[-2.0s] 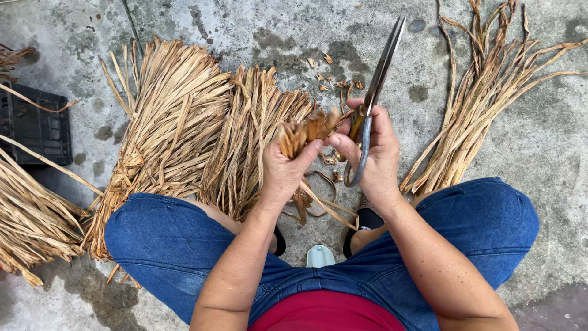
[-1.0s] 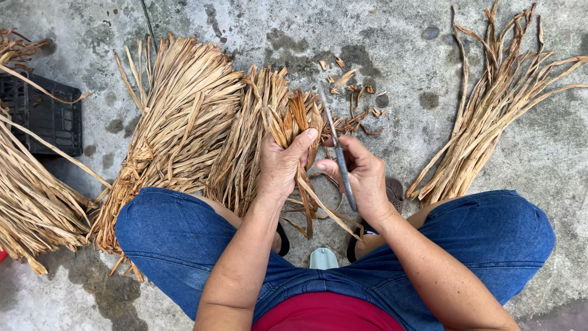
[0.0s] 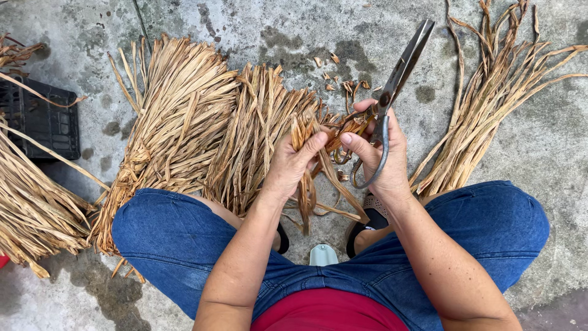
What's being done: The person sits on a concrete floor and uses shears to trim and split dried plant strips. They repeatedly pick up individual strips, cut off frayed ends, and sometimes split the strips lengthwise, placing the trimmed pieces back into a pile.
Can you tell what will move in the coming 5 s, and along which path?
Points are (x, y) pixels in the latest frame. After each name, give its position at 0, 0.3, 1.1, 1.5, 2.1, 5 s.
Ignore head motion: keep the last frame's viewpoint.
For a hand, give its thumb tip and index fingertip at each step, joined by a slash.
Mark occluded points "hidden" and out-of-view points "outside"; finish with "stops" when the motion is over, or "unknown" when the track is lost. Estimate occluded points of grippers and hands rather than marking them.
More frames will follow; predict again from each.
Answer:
large metal shears: (385, 103) (381, 104) (327, 148) (329, 149) (349, 130) (247, 187)
bunch of dried plant strips: (308, 145) (288, 140) (288, 137) (290, 137) (292, 138) (162, 135)
left hand: (322, 135)/(329, 129) (296, 122)/(306, 120) (304, 129)/(306, 124) (302, 128)/(309, 122) (309, 130)/(306, 117) unknown
right hand: (341, 136)/(358, 107) (339, 134)/(356, 111) (309, 171)/(326, 130) (312, 167)/(323, 131) (326, 151)/(337, 122) (245, 207)/(236, 171)

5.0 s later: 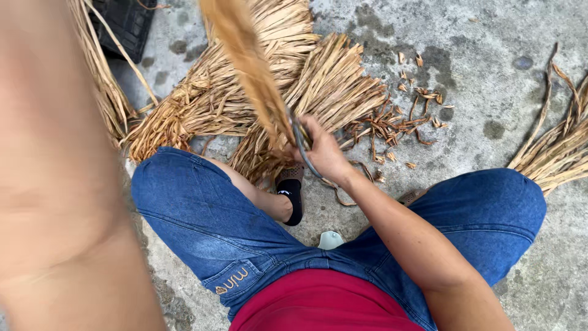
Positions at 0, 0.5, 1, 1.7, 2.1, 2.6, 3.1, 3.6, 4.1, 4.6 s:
large metal shears: (299, 138) (294, 168) (315, 179) (353, 72) (379, 85) (345, 111) (377, 100) (482, 98) (434, 113) (436, 108)
bunch of dried plant strips: (253, 69) hidden hidden outside (214, 9) (336, 114) (356, 106) (363, 41) (360, 39) (358, 43)
right hand: (291, 153)/(294, 122) (301, 179)/(301, 164) (323, 181)/(322, 171) (292, 96)/(332, 11) (380, 107)/(388, 79) (363, 121)/(365, 94) (378, 123)/(394, 87) (444, 117)/(466, 92) (422, 125)/(418, 112) (422, 124)/(419, 110)

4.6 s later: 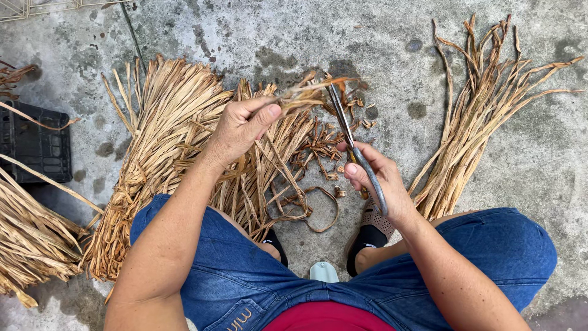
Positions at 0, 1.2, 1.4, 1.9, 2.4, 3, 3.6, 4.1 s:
large metal shears: (351, 144) (354, 146) (367, 140) (329, 161) (332, 156) (349, 152) (323, 156) (326, 161)
bunch of dried plant strips: (257, 115) (258, 116) (250, 112) (249, 112) (256, 117) (242, 110) (259, 117) (245, 113)
left hand: (278, 110)/(284, 112) (279, 121)/(285, 103) (265, 112)/(270, 97) (265, 110)/(272, 100) (279, 119)/(284, 106) (253, 94)/(263, 90) (272, 109)/(286, 111) (255, 98)/(272, 99)
right hand: (344, 166)/(340, 148) (344, 171)/(342, 151) (362, 158)/(349, 146) (344, 171)/(316, 171) (354, 160)/(317, 165) (349, 163)/(330, 163) (341, 159)/(305, 165) (335, 165)/(312, 173)

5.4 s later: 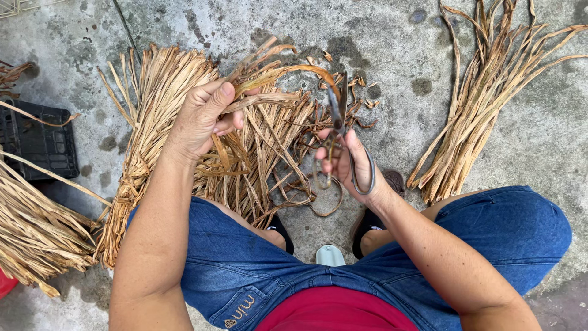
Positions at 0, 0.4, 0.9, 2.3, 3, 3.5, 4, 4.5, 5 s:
large metal shears: (339, 127) (368, 119) (358, 127) (283, 123) (379, 136) (481, 151) (478, 153) (455, 80) (379, 77)
bunch of dried plant strips: (225, 101) (219, 101) (222, 104) (245, 116) (322, 86) (469, 129) hidden hidden hidden
left hand: (230, 84)/(251, 92) (223, 94)/(237, 99) (228, 98)/(240, 105) (126, 41)/(167, 80) unknown
right hand: (352, 133)/(323, 137) (350, 133)/(353, 119) (341, 142)/(342, 120) (279, 156)/(285, 117) (359, 141)/(366, 113) (461, 144)/(472, 145) (477, 142)/(489, 151) (439, 94)/(445, 84) (371, 99)/(374, 87)

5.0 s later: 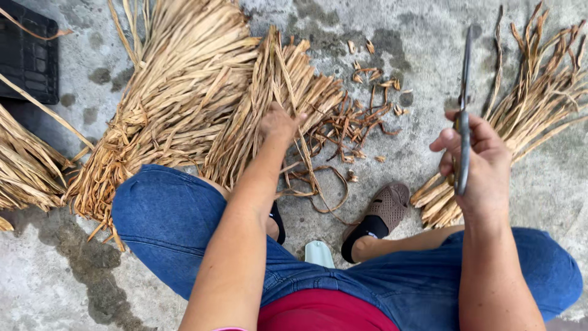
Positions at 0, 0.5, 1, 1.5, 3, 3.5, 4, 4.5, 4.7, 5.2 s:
large metal shears: (463, 109) (448, 106) (391, 90) (374, 101) (383, 144) (373, 150) (390, 147) (417, 141) (425, 137) (433, 138)
small bunch of dried plant strips: (287, 106) (278, 102) (316, 104) (342, 136) (327, 129) (337, 138) (336, 143) (359, 153) (354, 160) (337, 147)
left hand: (307, 113)/(269, 101) (285, 95)/(283, 92) (317, 125)/(320, 122) (354, 174)/(350, 87) (344, 119)/(345, 110) (354, 132)/(352, 126) (352, 138)/(352, 133) (371, 165)/(381, 139) (374, 171)/(385, 147) (359, 144)/(359, 146)
right hand: (446, 130)/(449, 116) (430, 137)/(435, 115) (383, 117)/(377, 91) (341, 140)/(349, 110) (346, 166)/(383, 125) (339, 176)/(374, 128) (354, 164)/(372, 141) (365, 162)/(398, 132) (379, 158)/(405, 128) (384, 154)/(413, 121)

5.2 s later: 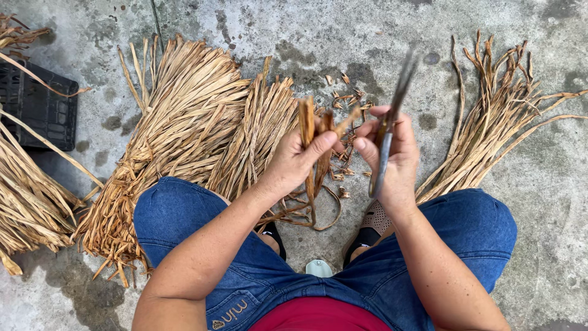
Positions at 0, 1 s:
left hand: (332, 137)/(334, 141) (325, 132)/(323, 121)
right hand: (353, 142)/(371, 113) (342, 153)/(360, 124)

